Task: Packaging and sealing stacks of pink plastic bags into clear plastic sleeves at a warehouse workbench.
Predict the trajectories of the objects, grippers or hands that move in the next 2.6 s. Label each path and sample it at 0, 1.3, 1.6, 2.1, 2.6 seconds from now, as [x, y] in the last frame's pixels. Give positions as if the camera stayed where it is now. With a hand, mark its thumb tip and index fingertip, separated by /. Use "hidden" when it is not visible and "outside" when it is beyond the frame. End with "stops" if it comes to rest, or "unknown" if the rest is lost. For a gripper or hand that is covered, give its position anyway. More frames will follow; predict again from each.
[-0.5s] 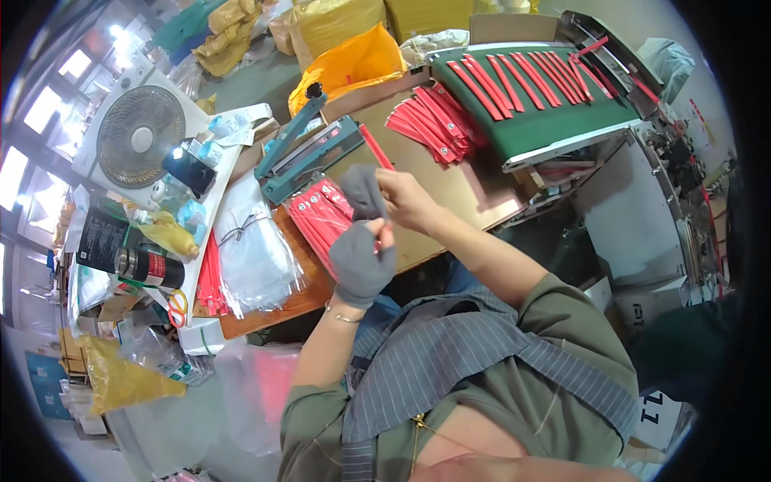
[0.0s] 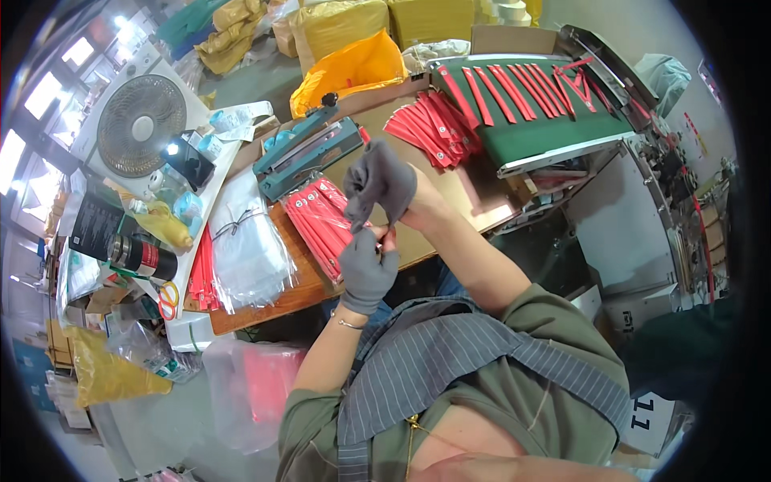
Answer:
grey work glove: [381, 181] [406, 186] [428, 179] [416, 193] [412, 196]
left hand: [392, 238]/[384, 234] [328, 217]/[329, 209] [299, 212]/[312, 234] [344, 219]/[340, 213] [348, 196]/[349, 183]
right hand: [368, 174]/[370, 178] [368, 221]/[361, 212] [396, 198]/[389, 199] [378, 214]/[382, 211] [374, 214]/[358, 200]

